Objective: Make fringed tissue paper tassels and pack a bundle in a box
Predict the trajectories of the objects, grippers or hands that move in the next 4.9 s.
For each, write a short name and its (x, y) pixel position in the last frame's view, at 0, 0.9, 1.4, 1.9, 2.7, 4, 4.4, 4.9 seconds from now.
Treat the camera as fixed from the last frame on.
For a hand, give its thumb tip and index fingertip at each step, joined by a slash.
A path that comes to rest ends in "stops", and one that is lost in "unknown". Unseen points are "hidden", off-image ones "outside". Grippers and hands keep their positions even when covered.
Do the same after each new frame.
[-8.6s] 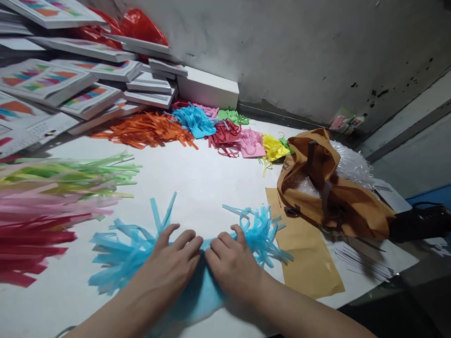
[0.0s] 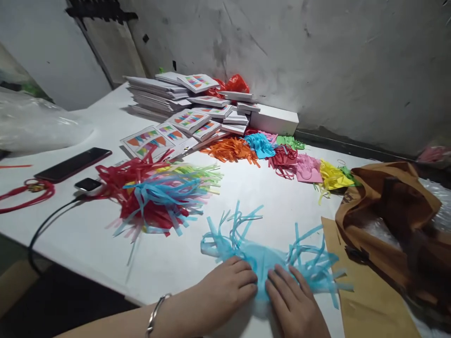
light blue tissue paper tassel: (264, 268) (268, 269) (271, 268) (271, 274) (264, 271) (265, 277) (261, 275) (266, 279)
left hand: (254, 297)/(261, 296) (249, 241)/(241, 228) (254, 274)/(261, 273) (256, 276)/(258, 284) (252, 258)/(246, 264) (252, 269)/(255, 275) (257, 272)/(254, 280) (252, 263)/(251, 271)
right hand: (282, 300)/(265, 289) (288, 280)/(285, 293) (286, 264)/(288, 280) (280, 296)/(267, 283) (281, 282)/(270, 278) (282, 280)/(273, 284) (270, 281)/(262, 292) (284, 281)/(279, 290)

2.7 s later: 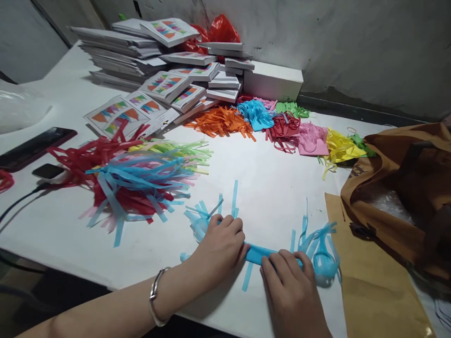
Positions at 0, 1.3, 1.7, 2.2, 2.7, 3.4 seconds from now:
light blue tissue paper tassel: (258, 254) (259, 261) (254, 260) (260, 262) (264, 261) (263, 266)
left hand: (245, 242)/(238, 247) (244, 254)/(248, 259) (250, 256)/(247, 264) (245, 247)/(244, 255) (256, 259)/(247, 270) (255, 252)/(258, 257)
right hand: (276, 267)/(263, 262) (276, 266)/(267, 269) (263, 266)/(255, 277) (279, 264)/(274, 273) (273, 273)/(261, 275) (289, 274)/(274, 265)

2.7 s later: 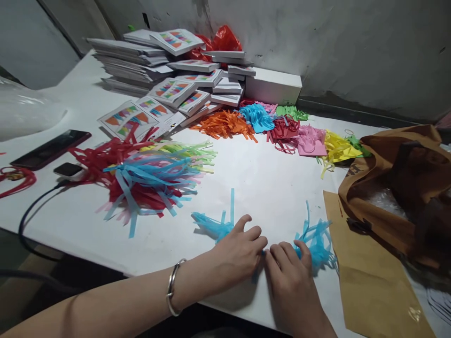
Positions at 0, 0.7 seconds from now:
left hand: (258, 250)/(250, 260) (259, 237)/(261, 243)
right hand: (275, 261)/(264, 263) (289, 256)/(275, 250)

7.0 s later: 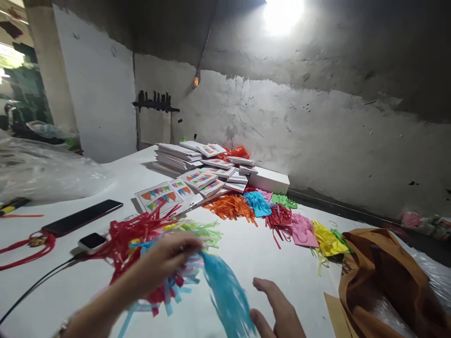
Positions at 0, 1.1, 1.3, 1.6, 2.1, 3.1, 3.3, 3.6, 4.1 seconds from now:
light blue tissue paper tassel: (224, 286) (197, 214) stops
left hand: (195, 251)/(199, 254) (235, 203)/(236, 198) (239, 215)/(241, 211) (238, 209)/(237, 207) (236, 212)/(236, 211) (237, 212)/(236, 212) (237, 212)/(236, 212) (236, 214)/(235, 216) (236, 211)/(234, 216)
right hand: (254, 312)/(255, 283) (243, 230)/(239, 229) (239, 210)/(241, 209) (252, 202)/(254, 200) (237, 210)/(239, 211) (240, 215)/(241, 216) stops

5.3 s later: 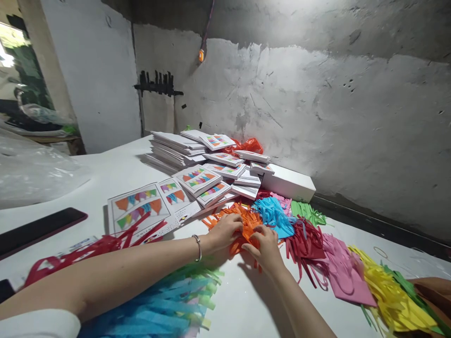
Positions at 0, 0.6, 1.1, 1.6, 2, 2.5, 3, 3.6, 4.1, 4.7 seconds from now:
orange fringed tissue paper sheet: (247, 227) (245, 227) (248, 227) (252, 227) (254, 230) (254, 229) (248, 222) (354, 323) hidden hidden
left hand: (242, 232)/(242, 235) (243, 232)/(242, 237) (247, 235)/(244, 238) (256, 238)/(253, 242) (251, 239)/(251, 243) (254, 243)/(252, 246) (243, 189)/(241, 191) (296, 283)/(306, 248) outside outside
right hand: (249, 240)/(250, 242) (245, 231)/(248, 235) (252, 227)/(255, 231) (260, 229)/(262, 227) (267, 241)/(262, 229) (259, 243)/(258, 246) (284, 261)/(278, 264) (341, 317)/(330, 317) outside unknown

